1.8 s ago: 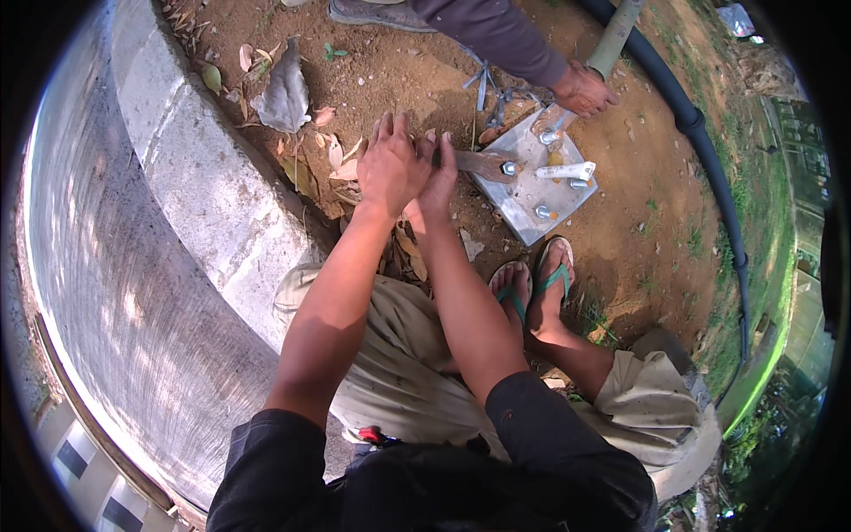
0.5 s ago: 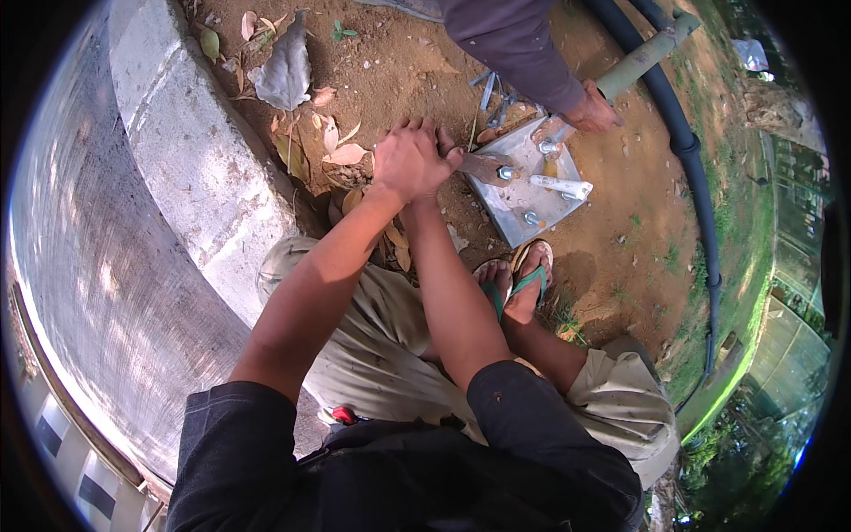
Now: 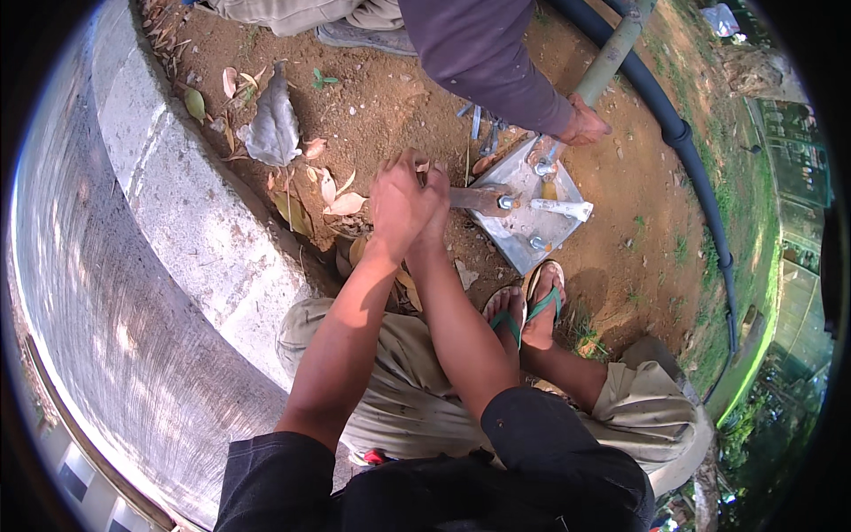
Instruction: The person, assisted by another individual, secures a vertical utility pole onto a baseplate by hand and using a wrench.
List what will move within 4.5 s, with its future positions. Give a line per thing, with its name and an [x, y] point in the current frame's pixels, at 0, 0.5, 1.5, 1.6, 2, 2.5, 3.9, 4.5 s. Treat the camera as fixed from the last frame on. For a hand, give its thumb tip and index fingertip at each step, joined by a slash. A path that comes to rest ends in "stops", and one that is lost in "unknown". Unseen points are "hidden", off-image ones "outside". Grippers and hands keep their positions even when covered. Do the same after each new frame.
rusty flat wrench with wire: [471, 199] [474, 256] [483, 226] [477, 223] [425, 194] [400, 208] [475, 218] [490, 231]
left hand: [432, 169]/[421, 158] [485, 252]/[479, 232] [491, 228]/[483, 210] [489, 227]/[471, 209] [478, 214]/[448, 202] [458, 215]/[437, 209] [482, 255]/[473, 230] [480, 261]/[473, 245]
right hand: [418, 179]/[410, 197] [438, 270]/[442, 295] [473, 213]/[461, 207] [471, 211]/[460, 205] [455, 198]/[446, 195] [446, 206]/[432, 204] [568, 233]/[582, 226] [551, 206]/[571, 201]

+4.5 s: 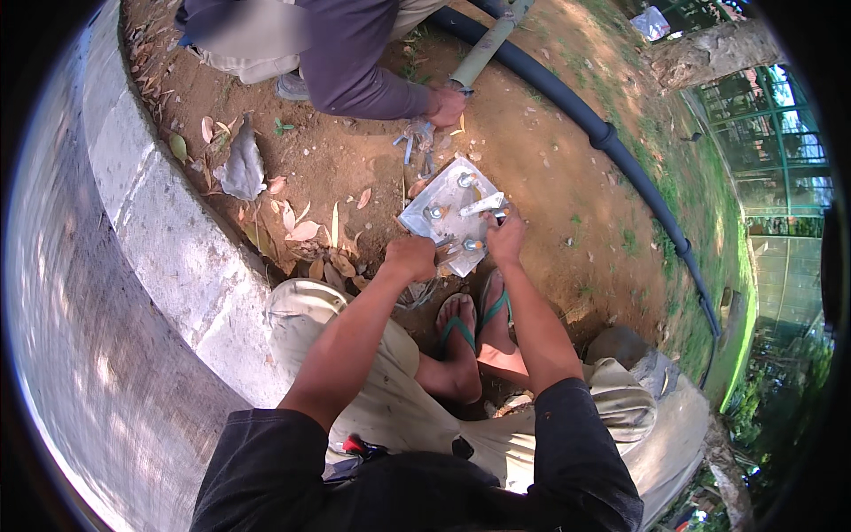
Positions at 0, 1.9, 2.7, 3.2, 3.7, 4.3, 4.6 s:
rusty flat wrench with wire: [439, 254] [504, 246] [553, 200] [504, 170] stops
blue flat wrench with straps: [425, 129] [425, 129] [425, 129] [377, 169] [378, 163] [366, 162] [358, 217]
left hand: [425, 270]/[419, 258] [506, 234]/[505, 226] [496, 271]/[499, 272] [362, 183]/[347, 165] [359, 190]/[347, 169] [345, 189]/[335, 183] [321, 224]/[326, 235]
right hand: [485, 215]/[502, 208] [529, 244]/[526, 241] [598, 197]/[587, 191] [590, 215]/[577, 211] [582, 225]/[573, 221] [560, 228]/[551, 226] [559, 227]/[549, 225]

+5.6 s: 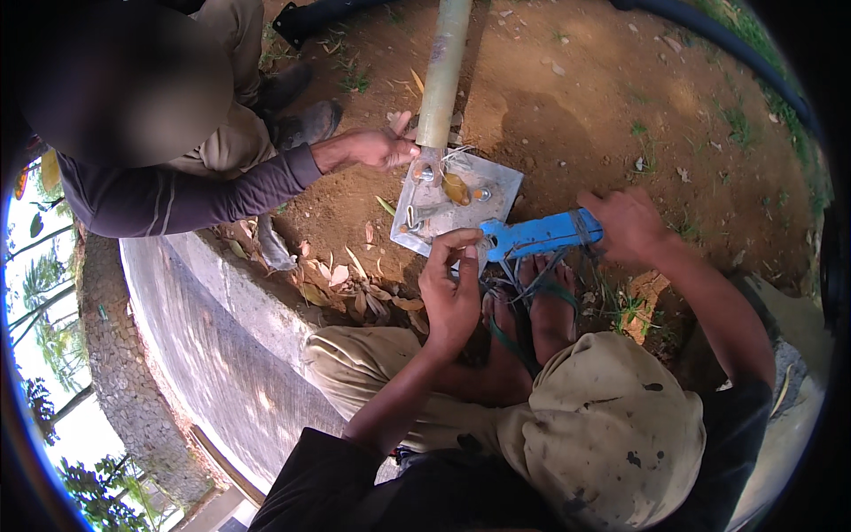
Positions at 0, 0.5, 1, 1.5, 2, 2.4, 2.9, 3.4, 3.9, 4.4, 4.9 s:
blue flat wrench with straps: [543, 235] [534, 219] [523, 210] [496, 145] [542, 199] [520, 219] [506, 230] [489, 233] [491, 232] [490, 231] [501, 218]
left hand: [471, 247]/[472, 233] [539, 252]/[541, 239] [538, 244]/[534, 225] [555, 243]/[548, 218] [534, 216]/[538, 208] [512, 225]/[515, 224] [505, 232]/[514, 233] [504, 233]/[512, 233] [506, 230]/[517, 231] [507, 232]/[516, 233] [527, 234]/[536, 231]
right hand: [605, 244]/[593, 208] [585, 250]/[596, 225] [576, 236]/[586, 212] [518, 103]/[500, 96] [609, 218]/[610, 196] [562, 267]/[585, 238] [537, 284]/[561, 257] [525, 293]/[547, 262] [534, 288]/[551, 254] [531, 290]/[550, 255] [565, 266]/[568, 231]

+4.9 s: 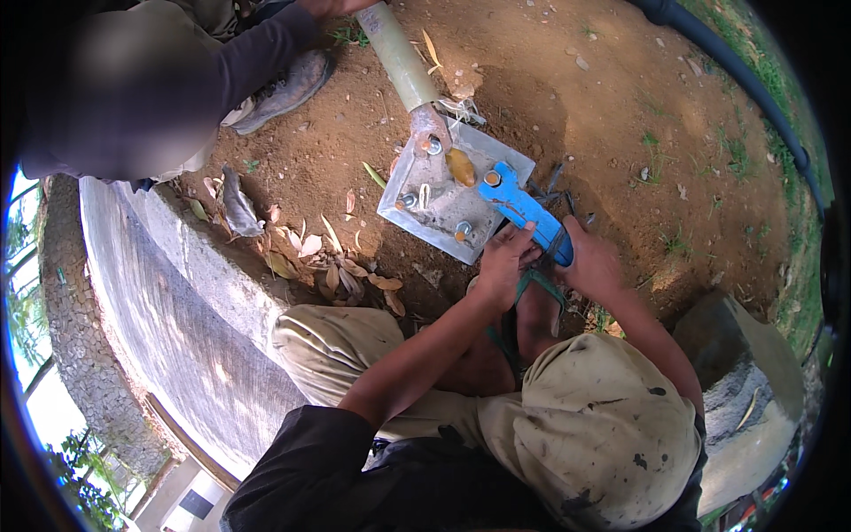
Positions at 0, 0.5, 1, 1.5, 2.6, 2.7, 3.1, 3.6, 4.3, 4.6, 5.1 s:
blue flat wrench with straps: [527, 214] [515, 123] [558, 226] [529, 225] [525, 136] [507, 125] [568, 174] [538, 225] [524, 220] [524, 220] [537, 188]
left hand: [529, 226]/[535, 224] [551, 240]/[552, 227] [550, 226]/[553, 219] [520, 216]/[526, 213] [543, 237]/[546, 227] [542, 236]/[545, 227] [553, 224]/[548, 208] [524, 226]/[529, 221] [512, 220]/[513, 221] [515, 218]/[516, 218] [528, 227]/[533, 220]
right hand: [560, 263]/[569, 229] [524, 88]/[507, 76] [599, 255]/[601, 227] [544, 270]/[565, 247] [549, 107]/[533, 92] [524, 90]/[502, 76] [616, 194]/[613, 166] [553, 269]/[573, 245] [541, 266]/[562, 242] [541, 266]/[561, 242] [579, 202]/[577, 171]

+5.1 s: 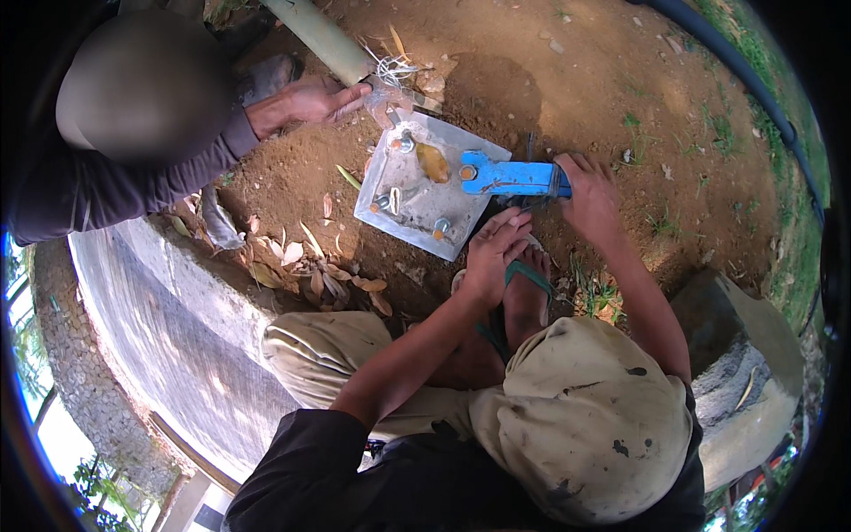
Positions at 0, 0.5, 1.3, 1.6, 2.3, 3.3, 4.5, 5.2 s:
blue flat wrench with straps: [519, 178] [512, 154] [504, 129] [536, 153] [512, 209] [539, 189] [579, 147] [523, 201]
left hand: [512, 219]/[517, 211] [515, 218]/[514, 203] [529, 219]/[525, 198] [529, 218]/[524, 197] [512, 223]/[505, 206] [539, 213]/[533, 191] [695, 529]/[709, 517] [511, 231]/[517, 233]
right hand: [563, 190]/[560, 159] [565, 139]/[549, 115] [539, 97]/[513, 81] [586, 156]/[574, 124] [540, 250]/[556, 216] [574, 225]/[576, 187] [604, 188]/[609, 157] [548, 246]/[564, 212]

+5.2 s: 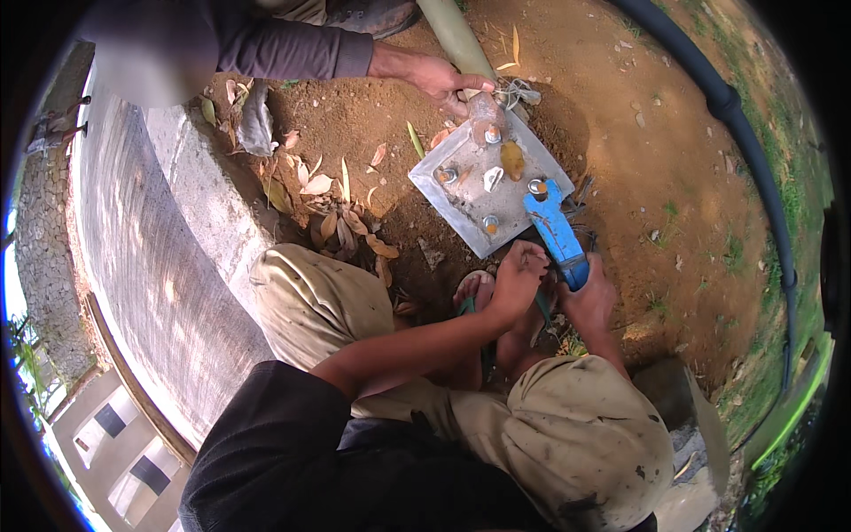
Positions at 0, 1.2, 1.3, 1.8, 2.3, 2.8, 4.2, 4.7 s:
blue flat wrench with straps: [556, 233] [551, 233] [549, 232] [552, 230] [573, 182] [587, 228] [567, 183] [602, 213]
left hand: [542, 254]/[545, 257] [563, 273]/[563, 278] [555, 267]/[556, 271] [555, 240]/[559, 240] [564, 254]/[566, 246] [564, 240]/[565, 237] [552, 265]/[556, 262] [299, 266]/[288, 241]
right hand: [561, 280]/[586, 257] [557, 280]/[584, 258] [556, 279]/[583, 257] [562, 279]/[586, 254] [613, 181]/[605, 158] [612, 266]/[622, 239] [611, 186]/[600, 159] [594, 210]/[599, 182]

